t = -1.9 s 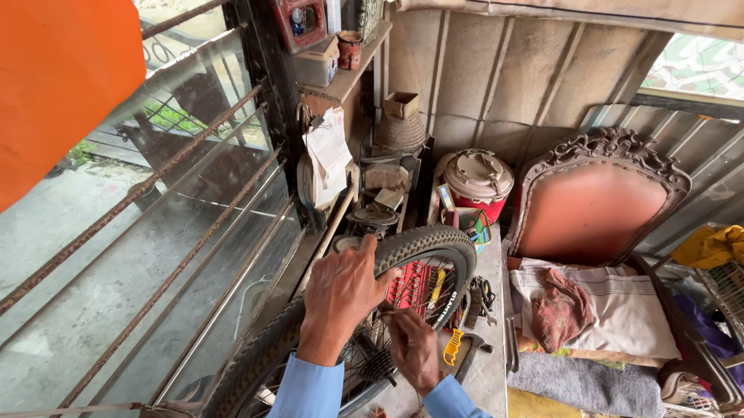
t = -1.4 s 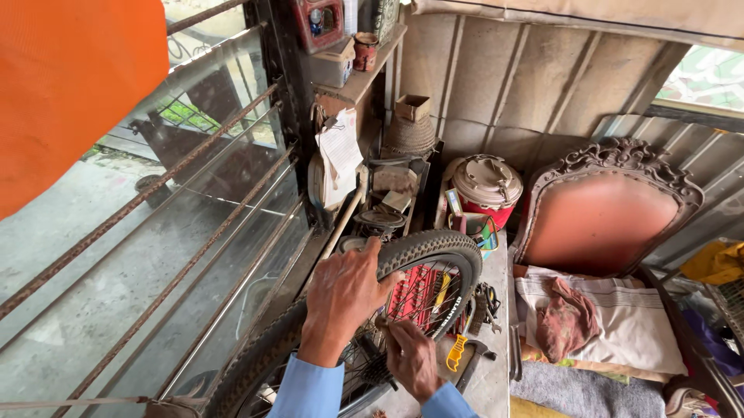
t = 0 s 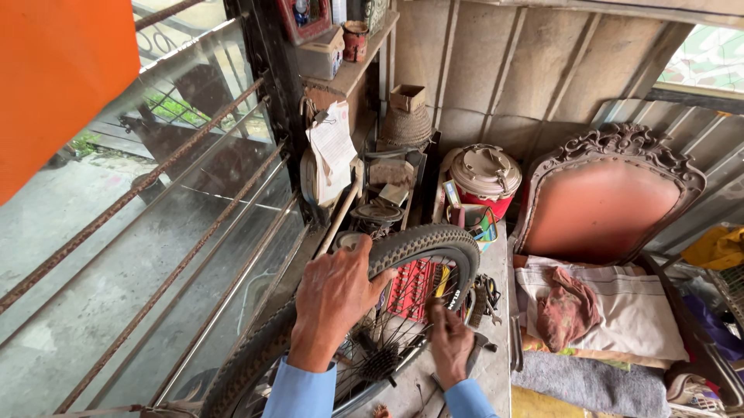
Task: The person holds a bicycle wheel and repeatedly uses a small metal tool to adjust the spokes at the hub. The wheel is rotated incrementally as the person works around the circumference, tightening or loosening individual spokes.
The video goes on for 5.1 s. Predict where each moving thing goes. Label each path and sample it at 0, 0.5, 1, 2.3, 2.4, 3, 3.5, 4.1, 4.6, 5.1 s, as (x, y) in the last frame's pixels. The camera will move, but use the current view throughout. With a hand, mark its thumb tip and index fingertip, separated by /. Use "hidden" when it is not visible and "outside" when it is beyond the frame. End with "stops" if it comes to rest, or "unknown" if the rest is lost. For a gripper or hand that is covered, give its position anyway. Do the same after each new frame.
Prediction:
bicycle wheel with knobby tire: (353, 343) (361, 356) (363, 367) (348, 329) (349, 332) (352, 334) stops
small brownish tool: (434, 305) (455, 287) (456, 287) (393, 273) (403, 261) (399, 272) (401, 265) (402, 269) (406, 259) (415, 258)
left hand: (393, 272)/(363, 248) (401, 297)/(368, 275) (404, 318)/(369, 288) (374, 259)/(337, 241) (377, 261)/(341, 244) (385, 261)/(348, 242) (382, 257)/(346, 242) (391, 256)/(357, 243) (389, 258)/(353, 246) (391, 262)/(355, 245)
right hand: (435, 309)/(432, 310) (455, 284)/(444, 292) (458, 285)/(448, 290) (397, 278)/(396, 281) (406, 266)/(404, 264) (406, 277)/(403, 285) (408, 268)/(405, 277) (411, 273)/(409, 278) (413, 261)/(412, 271) (416, 261)/(414, 266)

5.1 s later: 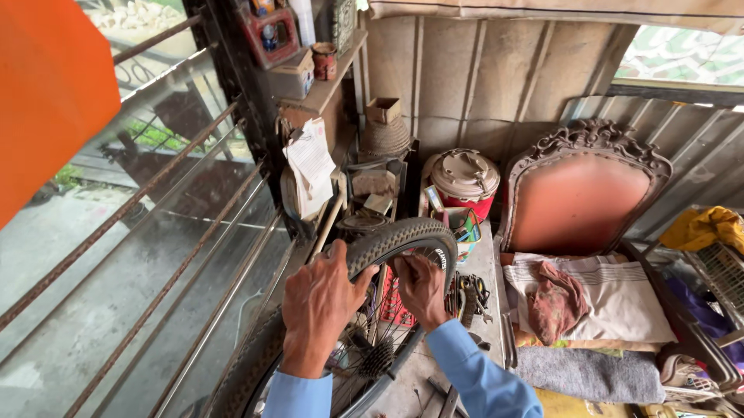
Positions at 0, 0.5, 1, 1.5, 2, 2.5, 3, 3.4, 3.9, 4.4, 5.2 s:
small brownish tool: (399, 262) (401, 261) (392, 299) (370, 292) (375, 280) (373, 285) (374, 280) (369, 292) (382, 310) (410, 266) (372, 318)
right hand: (400, 266)/(399, 270) (407, 269)/(405, 275) (398, 304)/(395, 310) (372, 297)/(368, 294) (374, 292)/(373, 289) (375, 296)/(374, 294) (376, 294)/(375, 294) (373, 301)/(375, 304) (393, 318)/(386, 314) (409, 270)/(409, 279) (381, 313)/(381, 320)

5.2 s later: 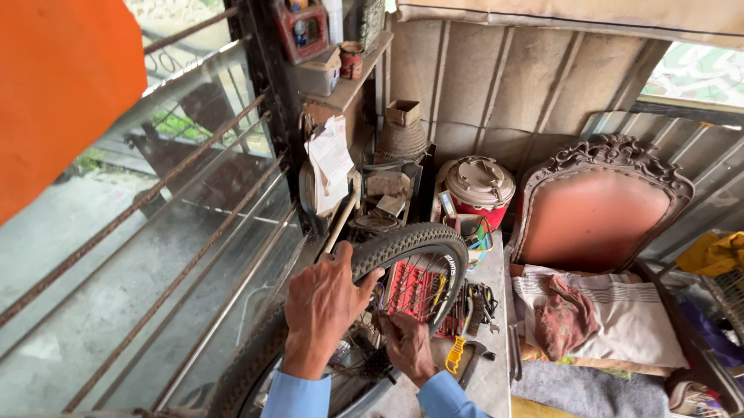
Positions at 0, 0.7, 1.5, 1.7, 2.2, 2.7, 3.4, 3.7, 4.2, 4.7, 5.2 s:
small brownish tool: (380, 318) (436, 285) (434, 274) (437, 271) (425, 268) (419, 281) (440, 347) hidden hidden hidden hidden
small reddish-brown rag: (378, 416) (378, 416) (378, 416) (378, 416) (378, 416) (378, 416) (378, 416) (378, 416) outside (399, 332) (399, 273)
right hand: (389, 314)/(388, 322) (438, 289)/(435, 306) (438, 274)/(437, 286) (440, 271)/(440, 283) (429, 270)/(427, 279) (421, 281)/(421, 291) (440, 339)/(442, 345) (397, 417)/(404, 391) outside/(365, 410) (407, 352)/(401, 336) (414, 282)/(408, 286)

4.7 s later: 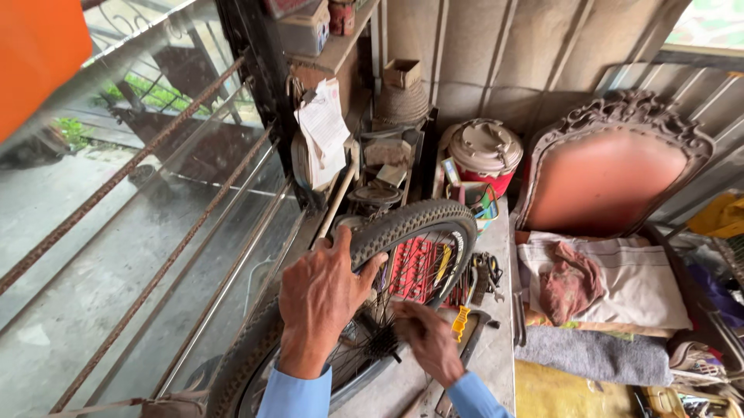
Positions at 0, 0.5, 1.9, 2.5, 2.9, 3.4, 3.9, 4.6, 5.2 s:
small reddish-brown rag: (406, 322) (403, 256) (403, 309) (443, 259) (429, 281) (435, 282) (428, 285) (450, 277) (445, 288)
left hand: (382, 256)/(343, 235) (380, 252)/(339, 233) (378, 246)/(339, 232) (383, 251)/(343, 236) (373, 248)/(332, 226) (367, 249)/(325, 226) (371, 252)/(329, 228) (378, 257)/(335, 236) (375, 258)/(332, 236)
right hand: (412, 326)/(406, 310) (418, 256)/(412, 260) (394, 300)/(395, 300) (431, 249)/(433, 261) (412, 268)/(412, 281) (433, 272)/(433, 280) (413, 275)/(414, 268) (432, 265)/(424, 261) (428, 275)/(424, 271)

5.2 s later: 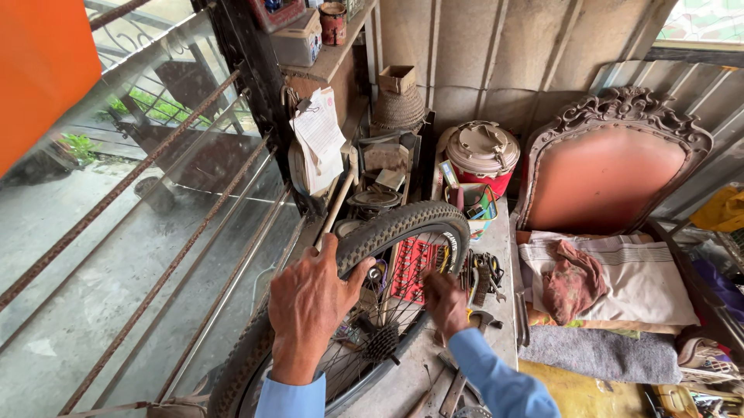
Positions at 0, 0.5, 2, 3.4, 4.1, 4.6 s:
small reddish-brown rag: (431, 286) (438, 307) (412, 264) (443, 262) (442, 284) (421, 300)
left hand: (369, 260)/(327, 240) (371, 273)/(330, 257) (362, 270)/(332, 243) (362, 268)/(333, 243) (366, 271)/(341, 244) (364, 271)/(342, 244)
right hand: (427, 276)/(422, 273) (442, 292)/(435, 288) (421, 258)/(410, 248) (449, 250)/(444, 257) (445, 270)/(434, 273) (424, 274)/(417, 281)

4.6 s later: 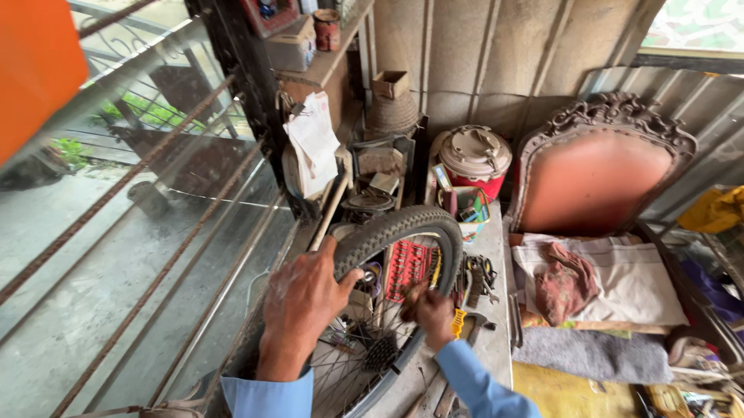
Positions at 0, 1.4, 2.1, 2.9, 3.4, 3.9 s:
bicycle wheel with knobby tire: (348, 330) hidden (367, 305) (361, 301) stops
small reddish-brown rag: (415, 302) (400, 286) (386, 286) (422, 262) (404, 279) (413, 271)
right hand: (418, 276)/(411, 283) (403, 275)/(400, 276) (388, 280)/(384, 275) (424, 258)/(426, 262) (412, 266)/(412, 260) (418, 256)/(413, 259)

